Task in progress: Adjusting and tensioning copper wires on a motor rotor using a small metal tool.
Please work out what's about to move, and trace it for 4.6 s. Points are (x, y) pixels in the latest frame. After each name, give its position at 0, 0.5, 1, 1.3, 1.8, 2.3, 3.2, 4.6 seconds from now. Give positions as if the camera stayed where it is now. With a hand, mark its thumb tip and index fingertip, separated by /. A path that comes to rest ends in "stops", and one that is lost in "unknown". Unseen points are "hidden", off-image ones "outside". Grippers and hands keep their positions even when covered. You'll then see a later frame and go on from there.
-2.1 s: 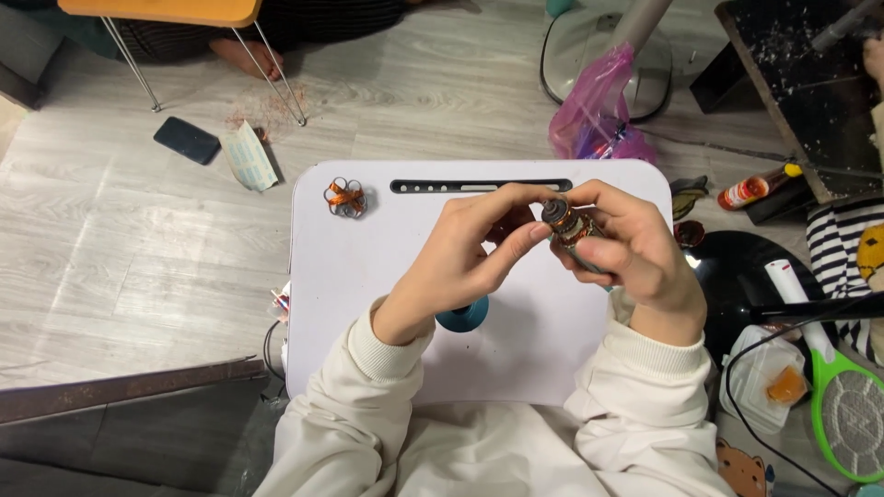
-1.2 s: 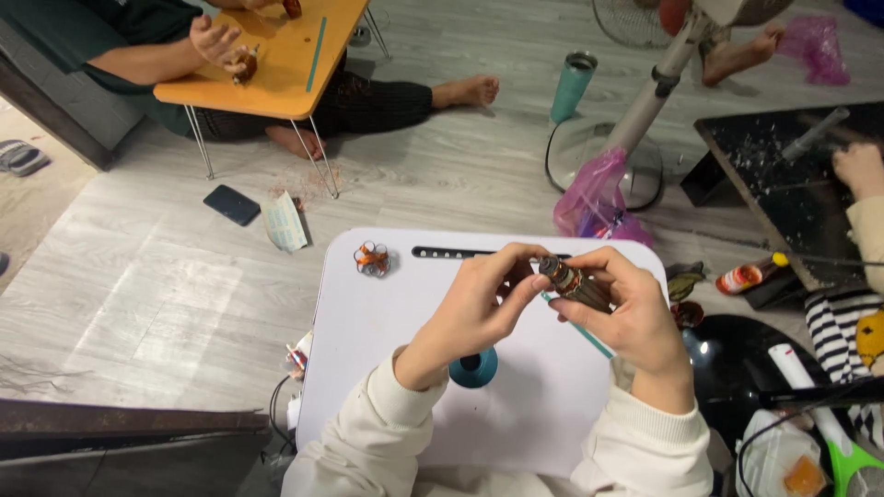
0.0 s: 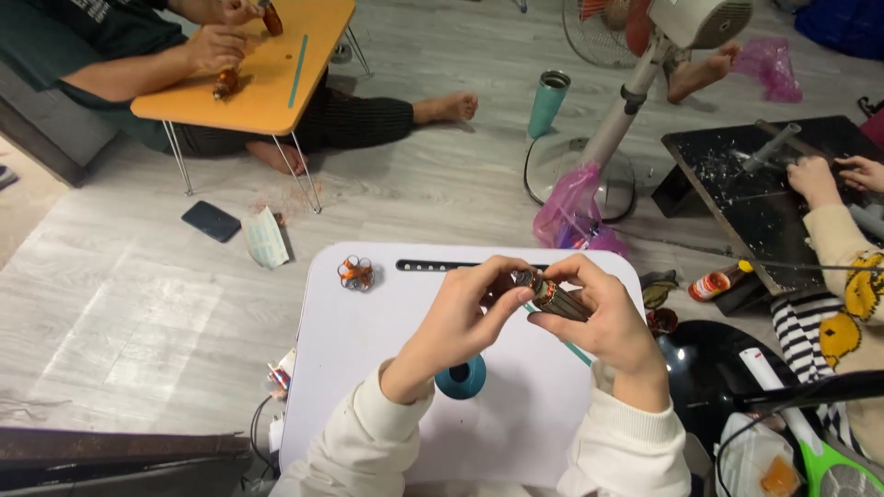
motor rotor with copper windings: (551, 297) (553, 297) (550, 296) (551, 293) (552, 296) (548, 294) (547, 293) (565, 278)
right hand: (537, 323)/(546, 281) (544, 313)/(534, 284) (556, 302)/(534, 291) (561, 299)/(535, 295) (562, 298)/(536, 298) (549, 297)/(529, 298) (548, 308)/(537, 310) (564, 278)/(549, 270)

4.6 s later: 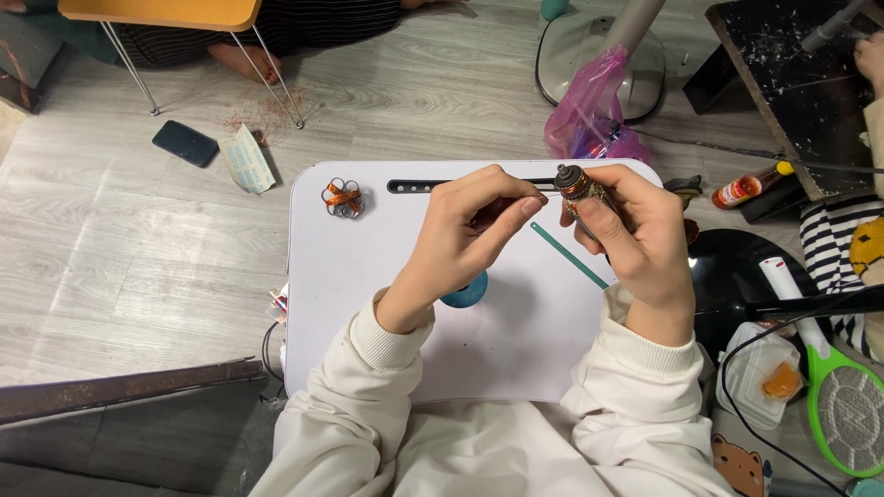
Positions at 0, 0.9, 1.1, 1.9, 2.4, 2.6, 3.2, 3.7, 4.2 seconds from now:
motor rotor with copper windings: (584, 196) (594, 216) (595, 219) (578, 211) (588, 229) (588, 232) (581, 222) (584, 229) (591, 232)
left hand: (535, 196)/(543, 198) (538, 206)/(545, 214) (538, 209)/(545, 218) (526, 193)/(534, 204) (538, 200)/(544, 210) (539, 204)/(545, 212) (530, 195)/(536, 205) (536, 199)/(542, 205) (538, 206)/(544, 212)
right hand: (583, 196)/(565, 186) (603, 206)/(571, 207) (605, 211)/(570, 211) (577, 214)/(567, 202) (599, 222)/(570, 215) (601, 228)/(570, 221) (564, 235)/(583, 211) (599, 225)/(561, 221) (588, 240)/(566, 236)

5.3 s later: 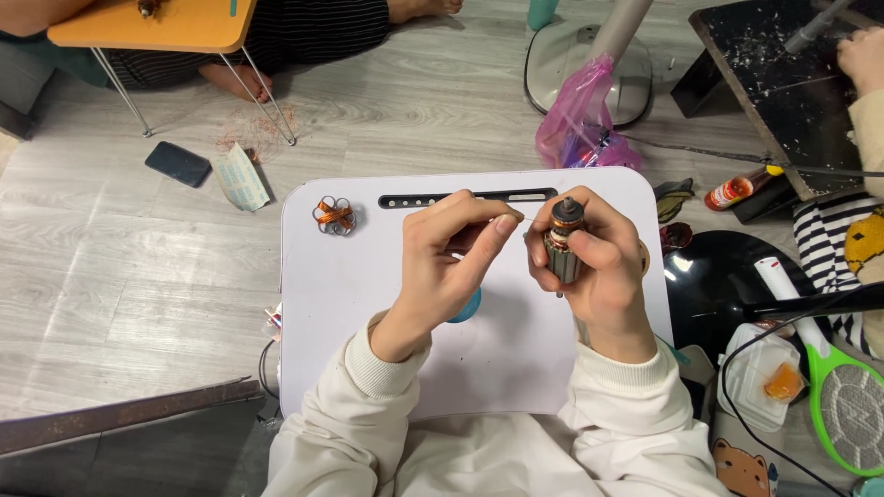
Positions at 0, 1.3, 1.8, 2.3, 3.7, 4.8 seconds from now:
motor rotor with copper windings: (564, 239) (569, 250) (571, 242) (557, 237) (550, 230) (578, 252)
left hand: (509, 212)/(520, 217) (518, 224)/(526, 229) (515, 221)/(526, 228) (508, 213)/(516, 219) (503, 211)/(511, 213) (521, 230)/(527, 235)
right hand: (572, 232)/(540, 227) (587, 244)/(543, 247) (549, 267)/(551, 242) (559, 238)/(531, 234) (555, 232)/(526, 215) (584, 263)/(544, 261)

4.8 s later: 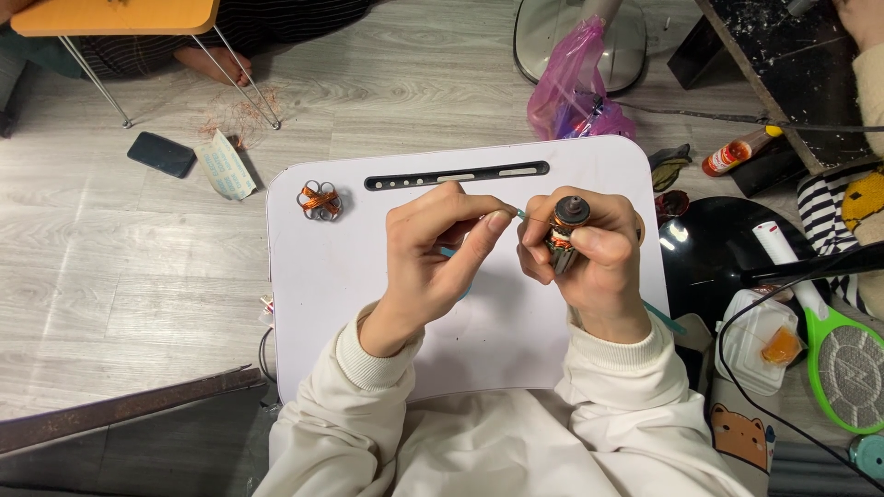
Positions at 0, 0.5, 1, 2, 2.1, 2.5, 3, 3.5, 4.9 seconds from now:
motor rotor with copper windings: (566, 232) (562, 231) (569, 221) (562, 237) (564, 238) (562, 245) (552, 222) (537, 224) (537, 222)
left hand: (505, 212)/(511, 216) (498, 207)/(507, 212) (495, 203)/(504, 206) (507, 218)/(516, 222) (508, 221)/(517, 224) (510, 225)/(517, 228) (492, 199)/(500, 200) (497, 203)/(506, 203) (502, 209)/(511, 211)
right hand: (572, 243)/(532, 242) (534, 256)/(550, 213) (546, 237)/(555, 214) (581, 234)/(548, 224) (580, 242)/(548, 227) (568, 258)/(545, 242) (519, 249)/(550, 194) (544, 225)/(529, 212) (519, 229)/(521, 217)

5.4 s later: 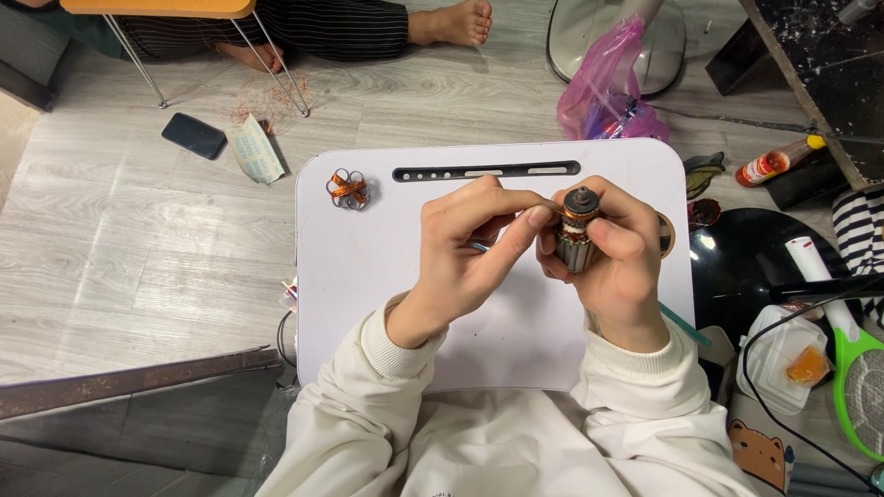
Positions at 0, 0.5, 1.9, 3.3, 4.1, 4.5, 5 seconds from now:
motor rotor with copper windings: (576, 228) (589, 237) (587, 239) (573, 261) (578, 258) (568, 247) (573, 230)
left hand: (544, 206)/(551, 210) (553, 221)/(560, 223) (558, 221)/(565, 218) (552, 249)/(574, 221) (565, 254)/(579, 220) (553, 244)/(565, 210) (551, 232)/(549, 214)
right hand: (591, 223)/(560, 221) (587, 249)/(564, 249) (596, 245)/(561, 241) (571, 294)/(535, 256) (577, 281)/(554, 273) (558, 276)/(540, 247) (572, 238)/(549, 233)

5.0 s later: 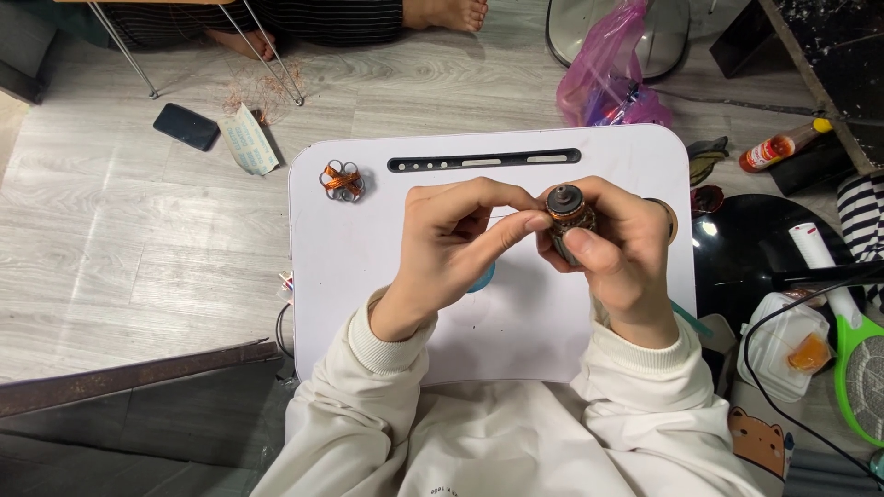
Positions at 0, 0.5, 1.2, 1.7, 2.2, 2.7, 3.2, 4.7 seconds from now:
motor rotor with copper windings: (568, 220) (574, 233) (575, 237) (557, 222) (572, 252) (565, 225) (572, 249) (563, 233)
left hand: (545, 222)/(543, 204) (548, 225)/(547, 220) (549, 236)/(554, 211) (542, 225)/(554, 195) (546, 260)/(561, 215) (539, 229)/(551, 197) (551, 240)/(565, 213) (547, 229)/(554, 196)
right hand: (568, 228)/(544, 223) (577, 238)/(546, 238) (551, 263)/(562, 218) (567, 237)/(554, 207) (527, 276)/(563, 241) (546, 241)/(540, 244) (590, 256)/(541, 241) (579, 224)/(537, 235)

